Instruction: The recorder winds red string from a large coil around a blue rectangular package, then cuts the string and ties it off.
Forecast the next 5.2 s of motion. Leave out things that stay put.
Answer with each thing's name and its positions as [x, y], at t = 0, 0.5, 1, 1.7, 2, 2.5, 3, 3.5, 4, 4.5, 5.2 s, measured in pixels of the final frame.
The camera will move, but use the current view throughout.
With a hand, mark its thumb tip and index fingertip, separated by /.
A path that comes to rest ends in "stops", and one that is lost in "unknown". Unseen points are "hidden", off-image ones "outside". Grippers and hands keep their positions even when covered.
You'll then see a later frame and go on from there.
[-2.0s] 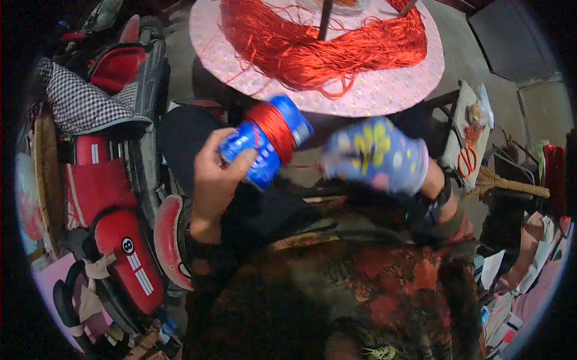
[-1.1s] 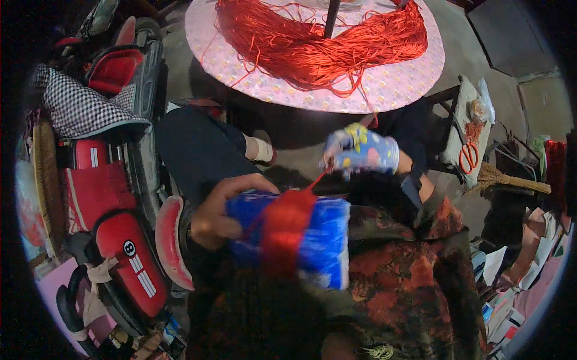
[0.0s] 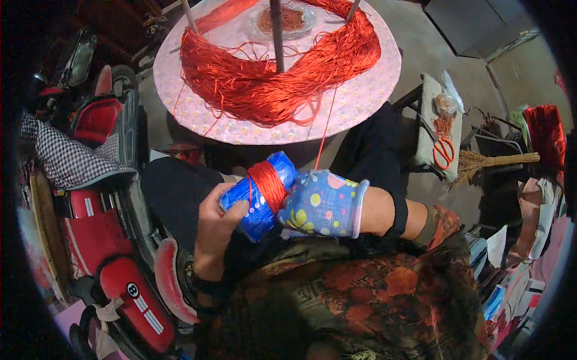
blue rectangular package: [260, 195] [278, 242] [238, 165] [237, 168] [287, 249] [290, 229] [264, 191] [270, 269] [222, 177] [252, 194] [235, 152]
small bundle of red string: [268, 185] [273, 240] [238, 161] [239, 162] [291, 248] [298, 227] [272, 183] [255, 263] [215, 184] [260, 184] [237, 149]
left hand: [244, 204]/[243, 189] [250, 251]/[262, 213] [215, 184]/[216, 166] [216, 186]/[216, 169] [259, 258]/[271, 221] [266, 234]/[268, 206] [253, 205]/[246, 183] [233, 261]/[260, 227] [176, 208]/[184, 176] [239, 211]/[228, 183] [218, 175]/[204, 155]
right hand: [291, 227]/[293, 219] [297, 147]/[297, 138] [309, 212]/[309, 206] [305, 218]/[303, 211] [309, 179]/[307, 174] [299, 199]/[295, 186] [303, 216]/[306, 205] [315, 203]/[311, 198] [293, 228]/[289, 215] [309, 235]/[303, 228] [338, 220]/[330, 208]

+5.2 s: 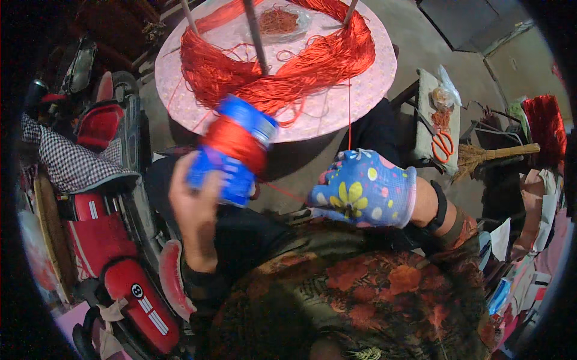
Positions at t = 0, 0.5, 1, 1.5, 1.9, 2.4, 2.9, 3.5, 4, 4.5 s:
blue rectangular package: [233, 150] [218, 190] [286, 258] [284, 210] [233, 159] [269, 182] [287, 226] [285, 210] [292, 225] [295, 218]
small bundle of red string: [234, 146] [182, 219] [291, 255] [288, 202] [228, 164] [271, 182] [283, 228] [283, 211] [295, 225] [300, 216]
left hand: [217, 172]/[203, 153] [212, 219]/[195, 185] [252, 256]/[266, 220] [263, 210]/[262, 188] [208, 188]/[214, 166] [230, 185]/[247, 167] [247, 222]/[265, 191] [243, 208]/[260, 182] [255, 220]/[273, 193] [264, 215]/[276, 194]
right hand: [335, 213]/[326, 201] [330, 173]/[326, 158] [316, 160]/[316, 150] [306, 189]/[304, 177] [315, 201]/[311, 196] [313, 192]/[309, 191] [315, 167]/[311, 162] [311, 186]/[305, 183] [305, 171]/[301, 167] [300, 166]/[301, 164]

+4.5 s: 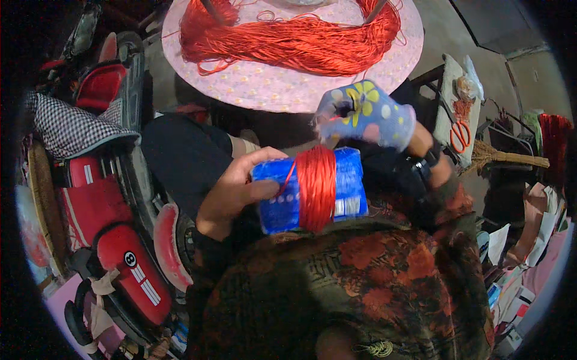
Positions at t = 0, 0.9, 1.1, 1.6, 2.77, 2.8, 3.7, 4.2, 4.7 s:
blue rectangular package: [310, 190] [278, 217] [223, 129] [290, 196] [292, 202] [287, 193] [260, 121] [296, 204] [310, 186]
small bundle of red string: [316, 188] [252, 211] [211, 155] [281, 197] [287, 202] [272, 192] [252, 124] [295, 203] [318, 184]
left hand: [277, 183]/[290, 160] [237, 200]/[263, 172] [204, 139]/[227, 120] [238, 187]/[273, 155] [262, 175]/[275, 149] [252, 166]/[267, 142] [204, 135]/[233, 113] [251, 204]/[279, 164] [287, 183]/[291, 162]
right hand: [322, 132]/[322, 130] [337, 103]/[329, 99] [329, 159]/[324, 155] [332, 132]/[326, 129] [329, 126]/[322, 124] [332, 124]/[323, 123] [333, 160]/[327, 153] [330, 119]/[324, 115] [326, 138]/[324, 131]

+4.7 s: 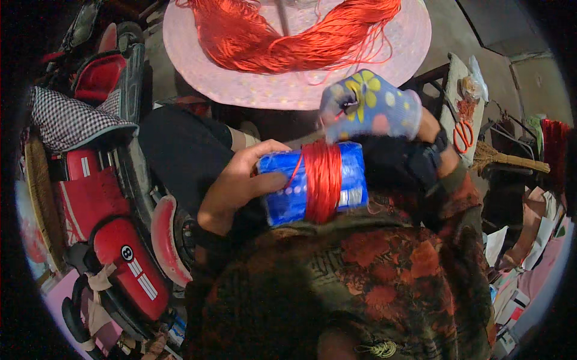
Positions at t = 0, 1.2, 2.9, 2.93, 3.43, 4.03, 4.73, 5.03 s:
blue rectangular package: [313, 183] [308, 179] [261, 117] [263, 121] [300, 147] [322, 179] [325, 210] [323, 208]
small bundle of red string: [322, 181] [316, 174] [262, 114] [268, 115] [300, 146] [323, 162] [325, 184] [324, 186]
left hand: [290, 179]/[294, 157] [283, 173]/[285, 153] [212, 123]/[235, 107] [222, 128]/[241, 114] [262, 148]/[284, 135] [290, 172]/[292, 140] [300, 203]/[301, 158] [300, 208]/[304, 153]
right hand: [332, 134]/[330, 126] [327, 136]/[327, 127] [330, 171]/[331, 160] [331, 173]/[332, 162] [329, 134]/[318, 106] [343, 184]/[348, 122] [352, 216]/[342, 151] [348, 229]/[330, 149]

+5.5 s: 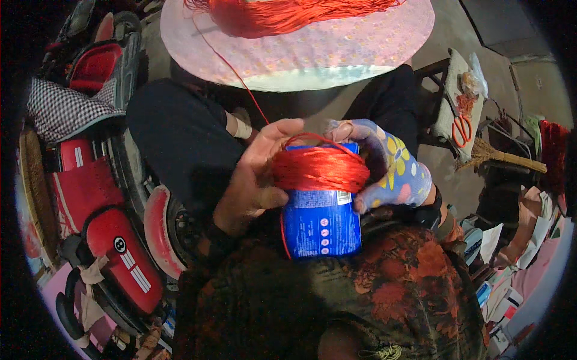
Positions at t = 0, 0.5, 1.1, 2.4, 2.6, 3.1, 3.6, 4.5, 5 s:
blue rectangular package: [321, 202] [323, 202] [320, 202] [228, 201] [225, 219] [254, 202] stops
small bundle of red string: [319, 168] [321, 161] [315, 152] [386, 94] [378, 92] [317, 143] [317, 127] [289, 122] [284, 116]
left hand: [292, 197]/[301, 123] [293, 188]/[302, 126] [288, 173]/[303, 121] [219, 219]/[232, 143] [224, 223]/[243, 184] [309, 161]/[323, 95] [314, 132]/[313, 104] [324, 143]/[316, 67] [307, 137]/[295, 107]
right hand: [351, 215]/[332, 136] [348, 193]/[336, 126] [335, 177]/[323, 122] [401, 90]/[394, 64] [369, 104]/[371, 74] [320, 159]/[311, 122] [332, 132]/[328, 111] [301, 133]/[298, 121] [308, 122]/[305, 104]

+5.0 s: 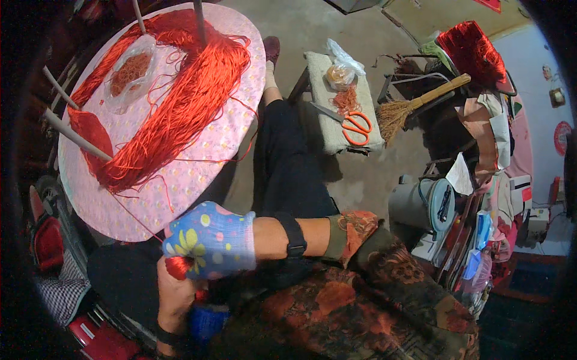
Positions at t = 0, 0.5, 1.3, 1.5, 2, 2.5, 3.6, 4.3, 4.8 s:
small bundle of red string: [180, 268] [186, 257] [176, 252] [170, 255] [159, 252] [165, 250] [169, 253] [167, 248] [189, 249]
rubber band: hidden hidden hidden [366, 111] [297, 133] [192, 251] [194, 253] [186, 251] hidden
left hand: [208, 267]/[189, 243] [207, 259]/[201, 262] [204, 256]/[194, 249] [199, 254]/[191, 252] [195, 247]/[187, 249] [189, 252]/[187, 254] [184, 257]/[188, 257] [183, 254]/[187, 247] [194, 256]/[173, 238]
right hand: [194, 268]/[182, 258] [306, 121]/[307, 113] [361, 98]/[361, 100] [371, 98]/[365, 97] [325, 120]/[316, 124] [201, 243]/[198, 238] [208, 262]/[202, 245] [205, 250]/[200, 240] [196, 250]/[187, 225]

